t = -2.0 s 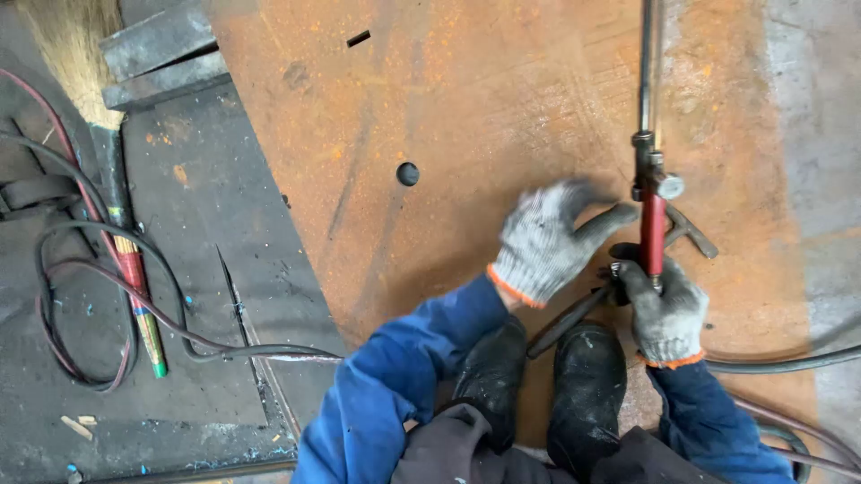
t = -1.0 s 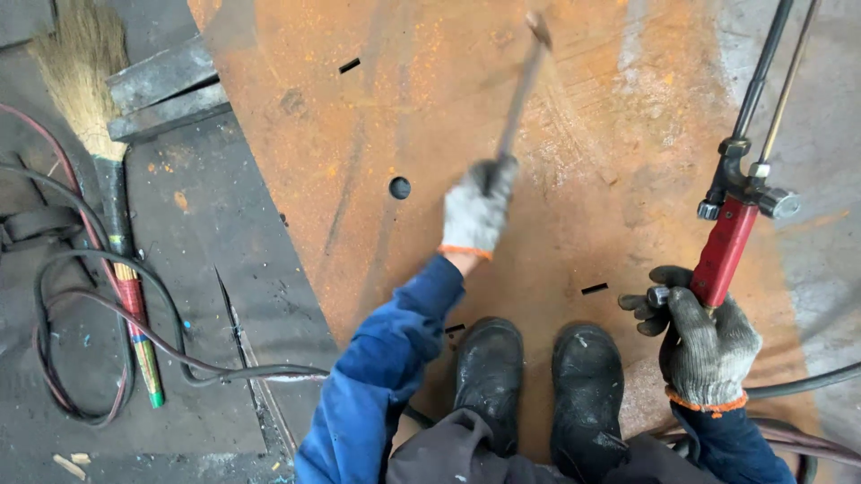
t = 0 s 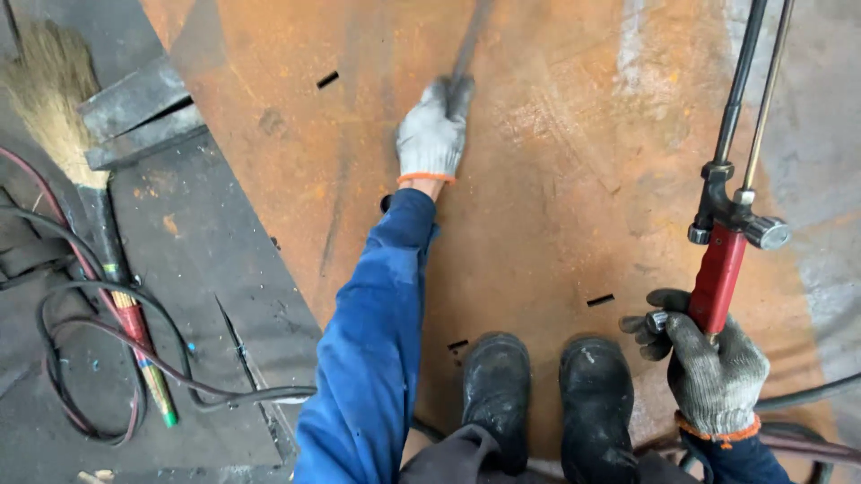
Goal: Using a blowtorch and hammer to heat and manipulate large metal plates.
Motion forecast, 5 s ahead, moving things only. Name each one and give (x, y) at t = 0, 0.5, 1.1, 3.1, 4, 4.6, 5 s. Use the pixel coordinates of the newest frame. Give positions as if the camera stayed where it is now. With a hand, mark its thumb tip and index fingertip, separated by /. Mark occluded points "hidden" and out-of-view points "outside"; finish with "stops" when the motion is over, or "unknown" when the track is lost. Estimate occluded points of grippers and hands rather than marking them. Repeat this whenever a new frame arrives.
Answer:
red-handled cutting torch: (729, 208) (734, 224) (773, 224) hidden (425, 334) (430, 331) (434, 330)
metal chipping hammer: (467, 47) (466, 31) (503, 104) (576, 410) stops
left hand: (465, 85)/(448, 86) (464, 67)/(447, 72) (490, 163)/(482, 157) outside/(339, 409) (430, 395)/(423, 343) (428, 381)/(427, 348) (431, 377)/(428, 343)
right hand: (678, 317)/(664, 300) (683, 330)/(667, 312) (705, 339)/(685, 318) unknown

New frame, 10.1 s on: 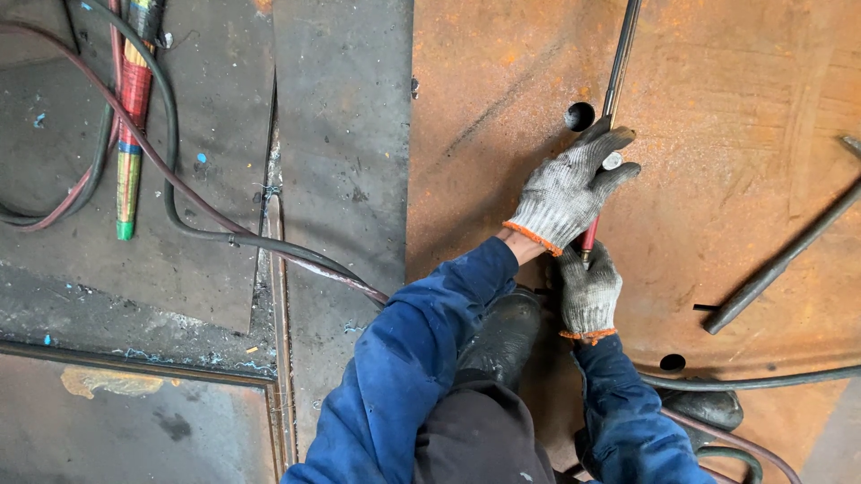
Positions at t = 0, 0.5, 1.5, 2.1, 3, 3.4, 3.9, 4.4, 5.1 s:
left hand: (635, 173)/(630, 137) (632, 174)/(628, 145) (633, 176)/(623, 149) (632, 176)/(625, 149) (632, 174)/(626, 146) (632, 174)/(627, 147) (632, 174)/(624, 148) stops

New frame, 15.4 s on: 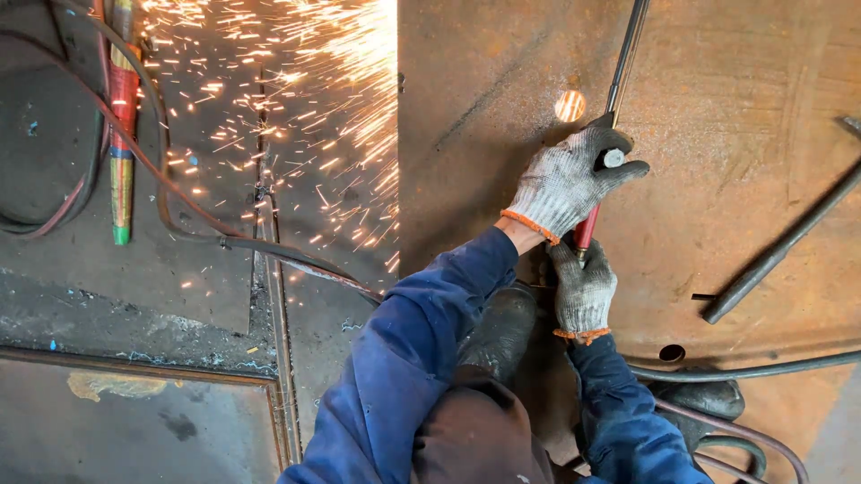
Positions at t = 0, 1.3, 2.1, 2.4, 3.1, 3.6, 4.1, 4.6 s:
red-handled cutting torch: (605, 141) (599, 141) (597, 141) (593, 141) (589, 143) (589, 143) (589, 143) (537, 148)
metal chipping hammer: (792, 234) (792, 234) (792, 234) (792, 234) (792, 234) (792, 234) (792, 234) (815, 198)
left hand: (642, 173)/(621, 157) (636, 171)/(615, 156) (635, 170)/(613, 155) (632, 171)/(608, 157) (629, 172)/(604, 155) (630, 171)/(600, 160) (630, 173)/(605, 154) (563, 185)/(554, 154)
right hand: (558, 244)/(565, 241) (555, 245)/(566, 240) (554, 246)/(565, 239) (551, 246)/(564, 238) (550, 247)/(565, 237) (551, 247)/(565, 237) (551, 248)/(559, 239) (725, 245)/(762, 240)

